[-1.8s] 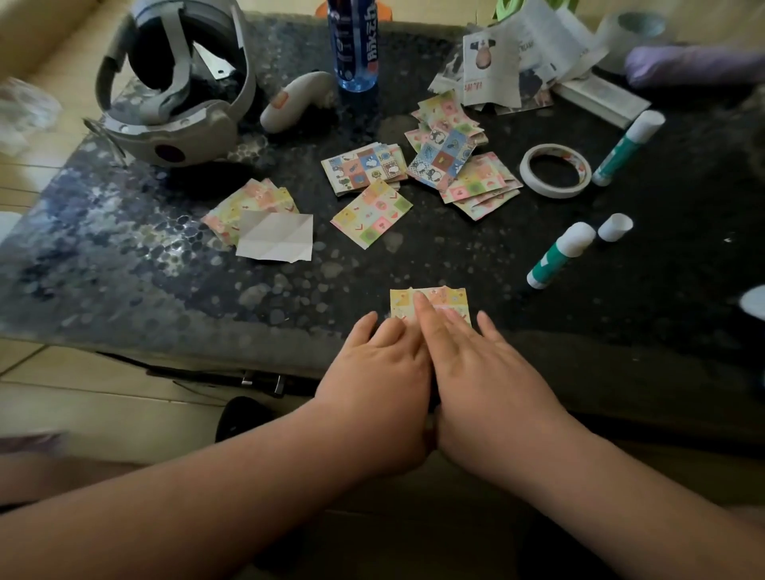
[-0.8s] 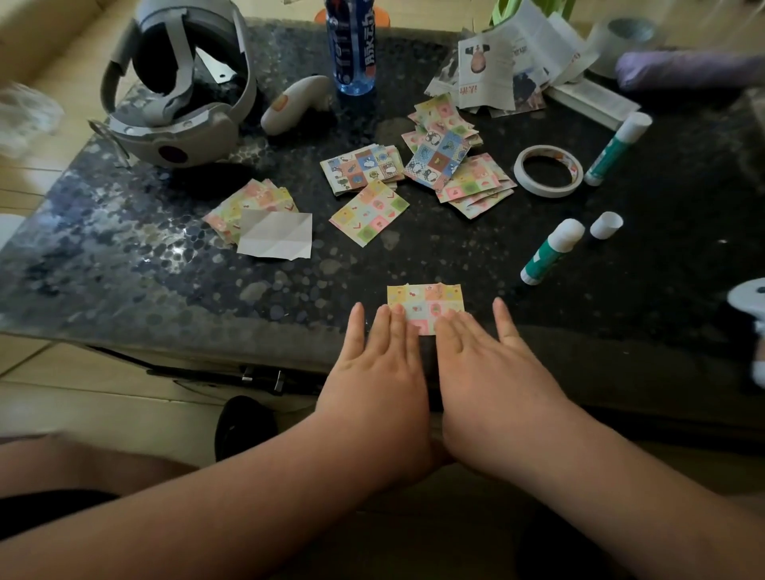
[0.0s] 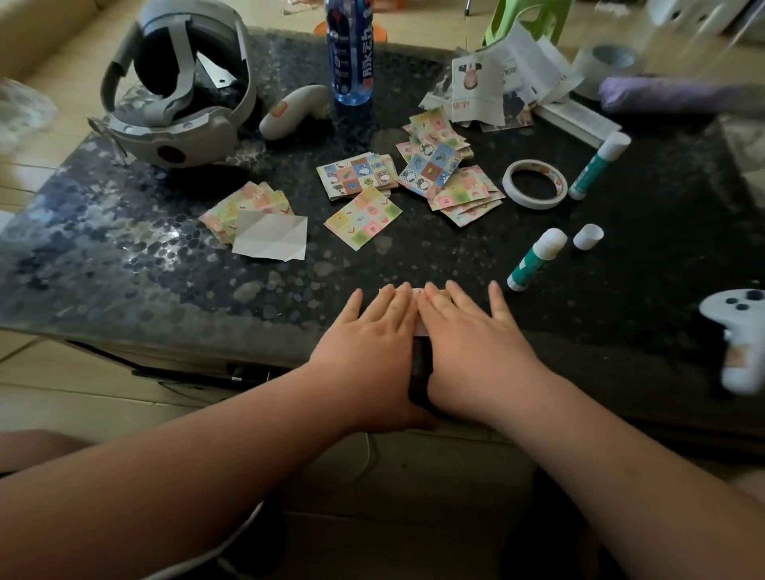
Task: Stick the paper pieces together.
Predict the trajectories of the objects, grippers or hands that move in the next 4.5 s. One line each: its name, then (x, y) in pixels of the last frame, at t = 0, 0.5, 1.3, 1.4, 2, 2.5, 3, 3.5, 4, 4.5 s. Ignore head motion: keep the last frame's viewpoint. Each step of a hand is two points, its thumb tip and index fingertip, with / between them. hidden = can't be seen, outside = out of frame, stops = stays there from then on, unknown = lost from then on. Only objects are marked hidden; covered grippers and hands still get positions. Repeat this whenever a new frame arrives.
colorful patterned paper piece: (418, 313) (418, 313) (418, 313) (418, 313) (417, 313) (416, 310) (418, 309) (429, 265) (422, 258) (406, 264)
left hand: (447, 410)/(422, 283) (440, 373)/(419, 267) (430, 394)/(387, 280) (431, 373)/(385, 280) (403, 315)/(393, 274) (399, 327)/(391, 274) (398, 305)/(398, 283) (402, 269)/(413, 262) (399, 258)/(392, 260) (379, 252)/(383, 269)
right hand: (417, 362)/(419, 279) (414, 353)/(418, 273) (426, 364)/(429, 290) (435, 350)/(442, 278) (443, 377)/(441, 297) (438, 350)/(423, 313) (438, 320)/(430, 291) (454, 250)/(438, 289) (436, 260)/(423, 275) (425, 278)/(423, 303)

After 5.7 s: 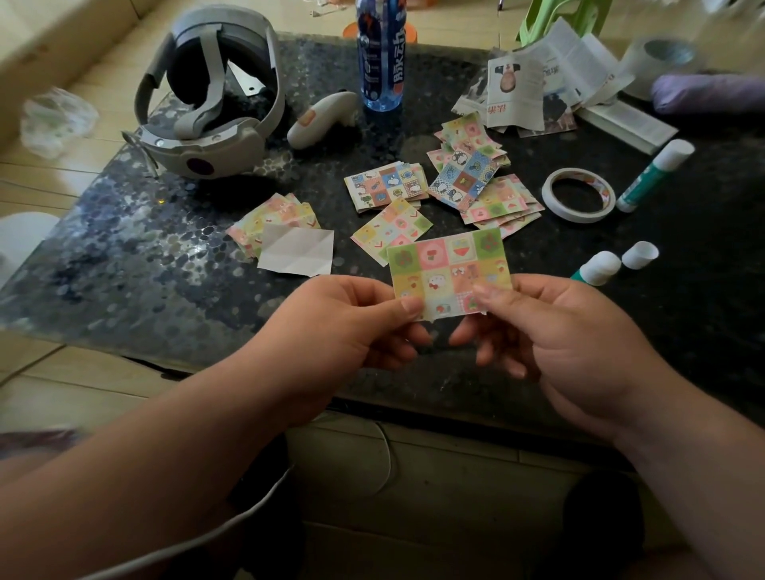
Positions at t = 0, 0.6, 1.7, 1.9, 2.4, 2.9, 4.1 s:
colorful patterned paper piece: (451, 275) (447, 269) (463, 266) (445, 274) (457, 283) (449, 287) (455, 266)
left hand: (416, 305)/(420, 324) (421, 315)/(417, 335) (404, 271)/(407, 289) (416, 286)/(419, 297) (440, 299)/(439, 309) (417, 287)/(424, 302) (431, 303)/(436, 317)
right hand: (476, 287)/(456, 308) (489, 298)/(485, 316) (484, 296)/(482, 312) (464, 314)/(447, 326) (461, 303)/(454, 308) (467, 291)/(458, 315) (464, 305)/(453, 326)

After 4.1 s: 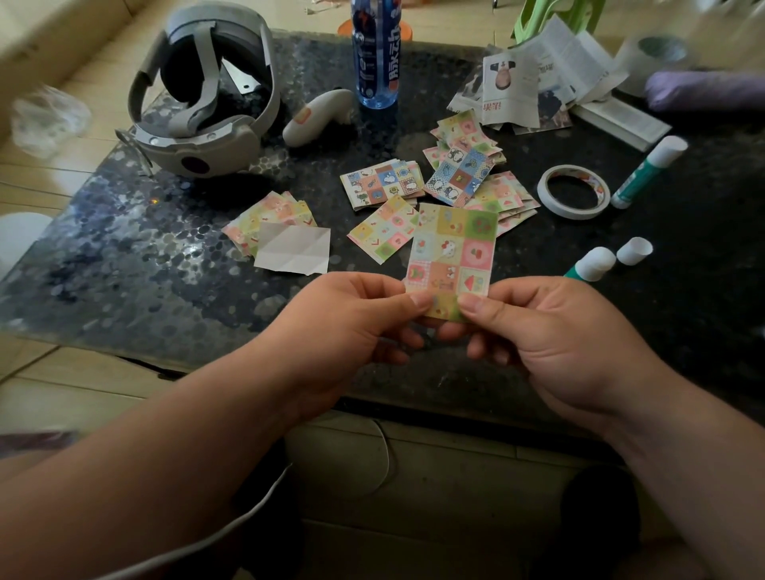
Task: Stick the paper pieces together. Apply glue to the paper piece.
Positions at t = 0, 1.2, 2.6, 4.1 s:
colorful patterned paper piece: (452, 262) (443, 323) (436, 263) (481, 228)
white paper piece: (293, 248) (293, 248) (293, 248) (314, 279)
left hand: (428, 300)/(433, 313) (379, 300)/(435, 288) (380, 163)/(375, 195) (327, 242)/(321, 253)
right hand: (461, 301)/(449, 322) (506, 271)/(470, 273) (469, 259)/(471, 254) (388, 273)/(394, 276)

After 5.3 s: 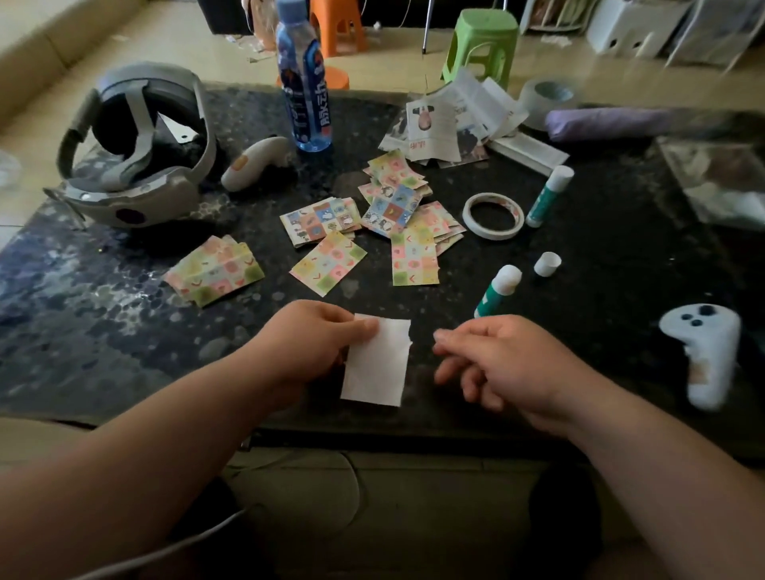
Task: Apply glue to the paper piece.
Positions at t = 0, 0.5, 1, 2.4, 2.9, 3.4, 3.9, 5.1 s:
white paper piece: (377, 360) (378, 352) (376, 360) (366, 343) stops
green and white glue stick: (496, 294) (497, 294) (418, 329) (440, 291) (398, 316) (399, 315) (398, 317) (416, 318)
left hand: (377, 321)/(369, 342) (388, 304)/(373, 300) (440, 311)/(440, 310) (428, 410)/(399, 359) (415, 412)/(400, 333) (417, 413)/(402, 335) (416, 414)/(403, 338) (416, 418)/(406, 346)
right hand: (434, 334)/(435, 359) (469, 315)/(488, 296) (413, 332)/(396, 344) (432, 283)/(431, 286) (394, 312)/(398, 311) (395, 314)/(401, 314) (393, 316)/(398, 315) (410, 316)/(420, 321)

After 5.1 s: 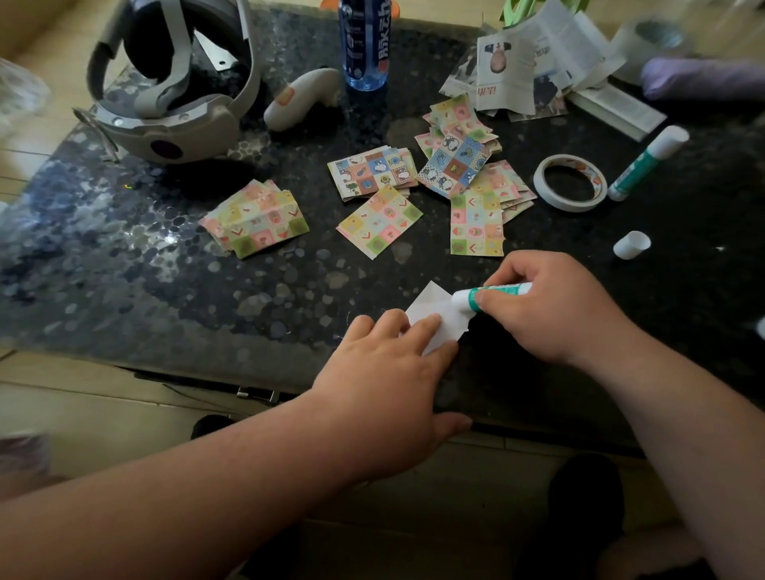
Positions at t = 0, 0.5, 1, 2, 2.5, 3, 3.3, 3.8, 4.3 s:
white paper piece: (433, 319) (432, 320) (433, 325) (432, 329) (432, 330) (430, 331) (429, 331) (433, 328) (452, 313)
green and white glue stick: (493, 297) (492, 308) (497, 304) (487, 320) (484, 328) (470, 343) (466, 350) (566, 283) (595, 275)
left hand: (477, 407)/(466, 325) (474, 407)/(465, 326) (429, 360)/(444, 345) (426, 347)/(447, 287) (411, 343)/(449, 272) (409, 342)/(447, 271) (410, 342)/(448, 272) (447, 335)/(475, 265) (458, 297)/(472, 272)
right hand: (474, 292)/(486, 299) (474, 305)/(489, 310) (480, 300)/(489, 305) (463, 319)/(476, 323) (458, 326)/(474, 329) (445, 344)/(461, 346) (440, 351)/(456, 351) (558, 273)/(539, 268) (523, 299)/(561, 299)

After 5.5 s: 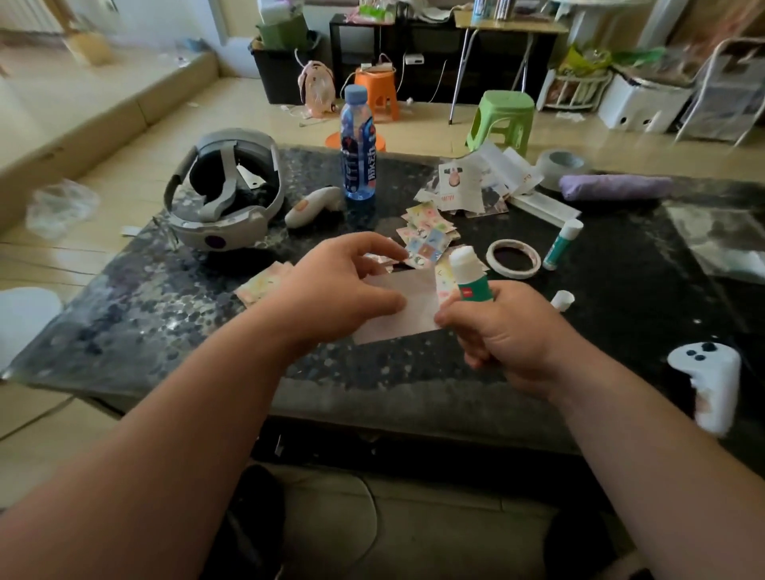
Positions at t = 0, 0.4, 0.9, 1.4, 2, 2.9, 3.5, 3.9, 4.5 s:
white paper piece: (398, 306) (392, 353) (401, 368) (404, 369) stops
green and white glue stick: (476, 292) (473, 300) (450, 320) (455, 313) (440, 333) (446, 342) (447, 342) (474, 317) (484, 311)
left hand: (403, 303)/(411, 259) (393, 335)/(398, 326) (397, 349)/(408, 334) (396, 350)/(419, 344) (400, 365)/(424, 336) (399, 366)/(422, 333) (399, 366)/(422, 333) (399, 365)/(413, 316) (393, 345)/(393, 317)
right hand: (433, 318)/(444, 317) (447, 294)/(459, 317) (434, 324)/(437, 317) (438, 319)/(443, 314) (422, 340)/(434, 334) (427, 352)/(436, 345) (429, 353)/(436, 346) (462, 326)/(464, 326) (470, 312)/(472, 315)

